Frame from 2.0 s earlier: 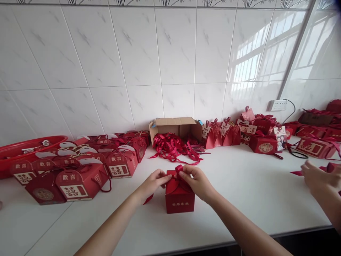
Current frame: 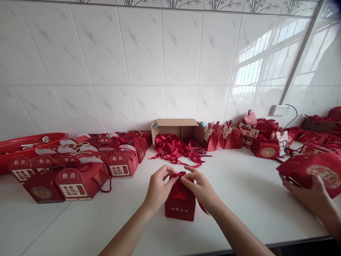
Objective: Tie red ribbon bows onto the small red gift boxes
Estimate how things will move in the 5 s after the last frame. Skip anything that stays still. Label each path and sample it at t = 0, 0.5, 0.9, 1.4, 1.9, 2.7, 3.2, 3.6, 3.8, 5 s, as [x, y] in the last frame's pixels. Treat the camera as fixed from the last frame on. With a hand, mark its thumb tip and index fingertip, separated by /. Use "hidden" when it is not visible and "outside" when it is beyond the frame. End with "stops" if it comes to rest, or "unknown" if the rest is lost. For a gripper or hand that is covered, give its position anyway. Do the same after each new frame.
red satin ribbon: [180, 175] [181, 178] [181, 182] [178, 185] [179, 188] stops
left hand: [179, 175]/[176, 175] [179, 179]/[179, 180] [178, 181]/[179, 183] [177, 183]/[179, 182] [174, 180]/[174, 179] [179, 179]/[172, 186] [184, 179]/[180, 183] [185, 183]/[182, 185] [185, 186]/[180, 188] [184, 187]/[178, 185]
right hand: [181, 177]/[179, 184] [184, 174]/[178, 181] [194, 187]/[192, 186] [188, 179]/[178, 179] [186, 189]/[173, 192] [187, 191]/[175, 193] [189, 188]/[177, 195] [193, 179]/[191, 183] [192, 179]/[195, 181] [191, 180]/[199, 187]

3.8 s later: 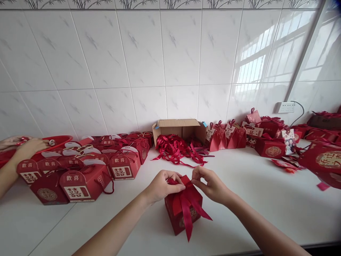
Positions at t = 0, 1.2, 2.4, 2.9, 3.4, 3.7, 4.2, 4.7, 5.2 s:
small square red gift box: [183, 208] [183, 208] [184, 212] [229, 175] [258, 154] stops
red satin ribbon: [184, 189] [182, 190] [182, 197] [229, 163] [260, 143] stops
red gift box with arched flaps and cord handles: [125, 165] [125, 165] [125, 165] [125, 165] [125, 164] [125, 165] [136, 165] [145, 164] [174, 183]
left hand: [187, 188]/[182, 190] [186, 189]/[179, 187] [158, 170]/[166, 172] [160, 176]/[158, 174] [135, 167]/[116, 159] [131, 167]/[116, 158] [134, 164]/[127, 159] [142, 167]/[139, 161] [166, 185]/[164, 177]
right hand: [193, 180]/[196, 182] [193, 181]/[201, 189] [209, 231]/[192, 171] [235, 190]/[257, 168] [244, 201]/[242, 189] [245, 201]/[242, 190] [245, 201]/[243, 190] [245, 201]/[243, 190] [188, 190]/[189, 180]

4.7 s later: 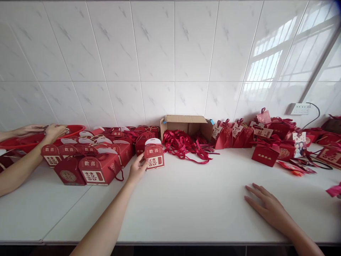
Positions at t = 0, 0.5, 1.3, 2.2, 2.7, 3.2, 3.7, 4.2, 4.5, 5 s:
red gift box with arched flaps and cord handles: [154, 155] [182, 174] [181, 172] [184, 171] [184, 171] [185, 169] [189, 172] [187, 168] [186, 168] [184, 164]
red satin ribbon: hidden hidden hidden [202, 150] [212, 125] [230, 144] [218, 151] [203, 160] [206, 163] [216, 180]
left hand: [150, 158]/[147, 152] [173, 176]/[171, 169] [167, 172]/[163, 178] [167, 177]/[172, 167] [175, 140]/[174, 136] [190, 163]/[185, 157] [192, 162]/[188, 161] [186, 148]/[189, 147] [181, 156]/[186, 158] [181, 153]/[183, 153]
right hand: [248, 198]/[246, 188] [194, 182]/[195, 173] [199, 173]/[200, 178] [201, 147]/[204, 146] [218, 118]/[217, 114] [236, 113]/[235, 113] [219, 120]/[221, 113] [204, 127]/[204, 129] [200, 131]/[201, 138] [200, 152]/[210, 156]

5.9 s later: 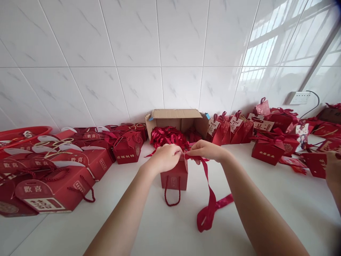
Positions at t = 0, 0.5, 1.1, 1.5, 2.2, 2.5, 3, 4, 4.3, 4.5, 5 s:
red gift box with arched flaps and cord handles: [175, 174] [174, 174] [174, 173] [176, 175] [176, 179] [175, 178] [176, 178] [179, 181] stops
red satin ribbon: [212, 198] [203, 189] [196, 154] [227, 157] [194, 172] [193, 174] [193, 174] [201, 175] stops
left hand: [181, 152]/[182, 160] [175, 144]/[177, 149] [168, 154]/[161, 154] [166, 158]/[165, 159] [177, 164]/[171, 165] [174, 166]/[168, 162] [168, 159]/[168, 158] [167, 165]/[171, 159] stops
right hand: [186, 155]/[197, 164] [185, 150]/[188, 155] [213, 127]/[209, 127] outside/[324, 119] [180, 154]/[191, 158] [183, 158]/[193, 161] [183, 157]/[193, 161] [180, 161]/[191, 164] [180, 160]/[191, 162] [179, 159]/[189, 162] [179, 160]/[188, 163]

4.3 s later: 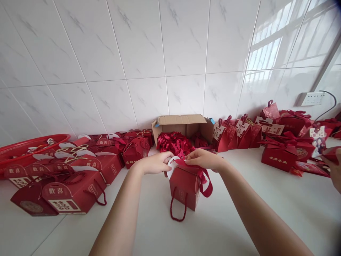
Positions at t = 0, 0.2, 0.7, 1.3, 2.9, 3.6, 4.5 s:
red satin ribbon: [205, 181] [206, 181] [206, 181] [206, 183] [190, 164] [191, 164] [186, 162]
left hand: [172, 170]/[176, 164] [172, 170]/[176, 165] [171, 170]/[176, 164] [176, 157]/[173, 165] unknown
right hand: [185, 165]/[196, 167] [184, 164]/[194, 167] [184, 165]/[193, 168] [183, 165]/[196, 164] [204, 169]/[211, 172] [210, 159]/[217, 166] [205, 155]/[204, 145]

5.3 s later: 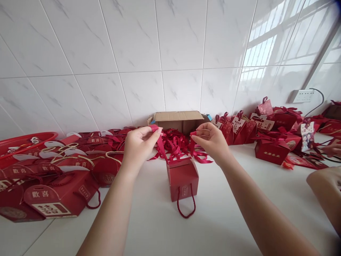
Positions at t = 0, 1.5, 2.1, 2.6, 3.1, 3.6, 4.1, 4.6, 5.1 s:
red gift box with arched flaps and cord handles: [183, 178] [183, 178] [178, 212] [183, 208] [188, 191] [189, 191] [189, 191] [189, 191] [194, 198]
red satin ribbon: [180, 159] [178, 162] [173, 189] [180, 186] [185, 173] [190, 145] [180, 143] [184, 140] [192, 177]
left hand: [162, 131]/[162, 130] [139, 126]/[132, 124] [157, 124]/[157, 122] [161, 125]/[160, 125] [152, 119]/[153, 118] [195, 146]/[182, 133] [178, 139]/[175, 134] [164, 139]/[162, 130] [127, 192]/[138, 181]
right hand: [193, 137]/[198, 133] [220, 123]/[233, 105] [210, 127]/[211, 122] [220, 123]/[222, 120] [228, 114]/[231, 115] [193, 141]/[184, 140] [192, 143]/[181, 149] [208, 134]/[201, 131] [245, 181]/[244, 188]

